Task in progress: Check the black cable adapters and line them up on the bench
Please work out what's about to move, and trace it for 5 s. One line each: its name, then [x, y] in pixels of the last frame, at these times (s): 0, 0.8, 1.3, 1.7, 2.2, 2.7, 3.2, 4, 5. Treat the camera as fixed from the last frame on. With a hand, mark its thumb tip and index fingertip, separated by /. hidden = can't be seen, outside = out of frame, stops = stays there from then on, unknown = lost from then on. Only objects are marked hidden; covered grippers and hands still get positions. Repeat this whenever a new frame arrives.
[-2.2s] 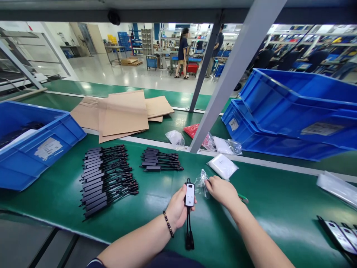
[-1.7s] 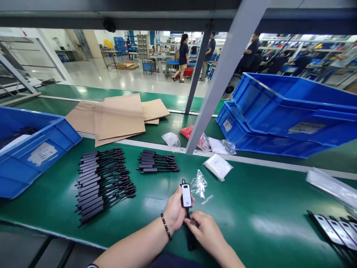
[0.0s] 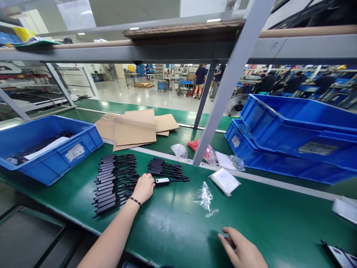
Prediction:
black cable adapter with silver face: [162, 181] [178, 196] [197, 212] [198, 213] [198, 214] [193, 206] [190, 203] [309, 253] [324, 254]
left hand: [154, 183]/[154, 185] [182, 203]/[181, 192] [193, 195]/[206, 208] [194, 198]/[205, 213] [194, 198]/[205, 212] [188, 192]/[198, 203] [185, 191]/[195, 200] [210, 230]/[215, 229] [154, 177]/[155, 179]
right hand: [222, 238]/[222, 235] [200, 231]/[195, 222] [213, 218]/[212, 224] [207, 209]/[209, 219] [205, 208]/[208, 219] [209, 198]/[213, 207] [193, 223]/[195, 229] outside [229, 233]/[229, 235]

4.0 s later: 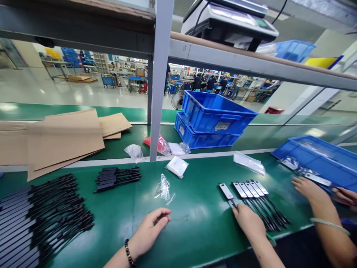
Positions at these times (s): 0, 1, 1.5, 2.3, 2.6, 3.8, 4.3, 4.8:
black cable adapter with silver face: [226, 191] [233, 188] stops
black cable adapter with silver face: [105, 186] [112, 186] [141, 208] [153, 201] [154, 203] [150, 200] [159, 198] [226, 189]
left hand: [166, 216]/[170, 212] [101, 191]/[104, 193] [137, 194]/[135, 200] [144, 192]/[158, 195] [145, 194]/[157, 197] [140, 192]/[150, 193] [148, 196]/[159, 195] [155, 209]/[160, 204]
right hand: [235, 207]/[238, 213] [182, 208]/[183, 210] [148, 227]/[145, 230] [161, 209]/[163, 211] [159, 195]/[163, 201] [164, 183]/[170, 183] [166, 217]/[170, 225] [233, 204]/[235, 209]

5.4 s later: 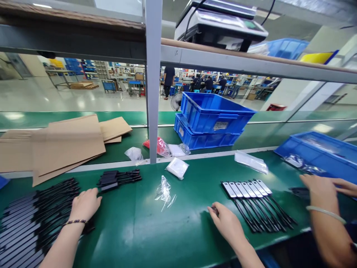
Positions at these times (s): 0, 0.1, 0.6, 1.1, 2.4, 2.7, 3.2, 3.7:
black cable adapter with silver face: [109, 187] [112, 190] [119, 188] [123, 186] [159, 209] [159, 209] [156, 207] [156, 207]
left hand: [101, 195]/[99, 194] [102, 195]/[101, 195] [107, 196]/[108, 195] [121, 192]/[122, 182] [155, 198]/[165, 203] [155, 198]/[165, 203] [152, 196]/[162, 200] [153, 196]/[163, 201]
right hand: [212, 207]/[215, 213] [209, 208]/[212, 213] [195, 210]/[199, 212] [191, 213]/[193, 214] [166, 201]/[170, 208] [165, 200]/[168, 209] [164, 197]/[167, 205] [164, 198]/[167, 205]

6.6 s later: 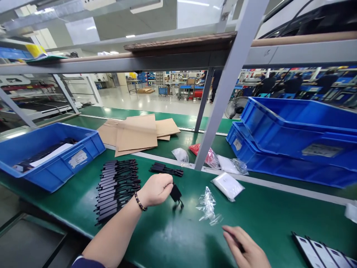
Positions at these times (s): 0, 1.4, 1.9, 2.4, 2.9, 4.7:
black cable adapter with silver face: [175, 193] [203, 221] [204, 223] [200, 217] [198, 213] [293, 247]
black cable adapter with silver face: [157, 170] [157, 170] [157, 170] [157, 170] [157, 170] [168, 180]
left hand: [171, 184]/[169, 189] [199, 207]/[209, 215] [199, 208]/[209, 215] [195, 203]/[204, 211] [192, 201]/[202, 204] [164, 176]/[163, 181]
right hand: [220, 235]/[215, 225] [214, 217]/[215, 226] [211, 214]/[213, 223] [213, 211]/[215, 225] [208, 220]/[212, 226] [235, 245]/[237, 250]

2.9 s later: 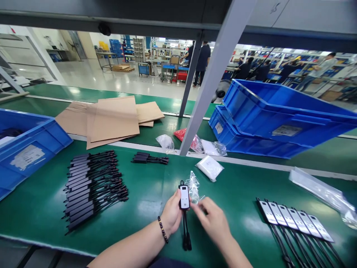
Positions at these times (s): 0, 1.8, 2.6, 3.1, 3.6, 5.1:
black cable adapter with silver face: [184, 197] [262, 211] stops
black cable adapter with silver face: [140, 161] [153, 172] [191, 202] [190, 206] [192, 207] [249, 210]
left hand: [180, 189]/[189, 191] [148, 169]/[147, 173] [184, 190]/[197, 197] [184, 193]/[197, 206] [186, 195]/[197, 206] [208, 241]/[209, 230]
right hand: [195, 205]/[198, 209] [219, 224]/[220, 226] [192, 224]/[198, 232] [200, 202]/[200, 205] [198, 199]/[200, 209] [255, 227]/[260, 239]

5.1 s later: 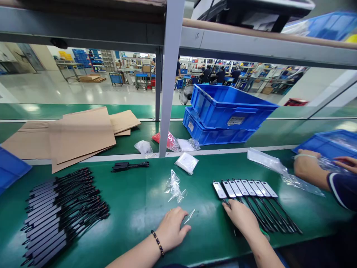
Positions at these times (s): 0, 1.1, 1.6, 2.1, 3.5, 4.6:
black cable adapter with silver face: [120, 167] [120, 167] [122, 167] [140, 195] [170, 200] [161, 192]
left hand: [189, 227]/[189, 217] [140, 178]/[146, 172] [116, 172]/[115, 171] [141, 179]/[142, 184] [162, 188]/[175, 192] [153, 184]/[164, 186]
right hand: [225, 202]/[230, 211] [202, 210]/[211, 219] unknown

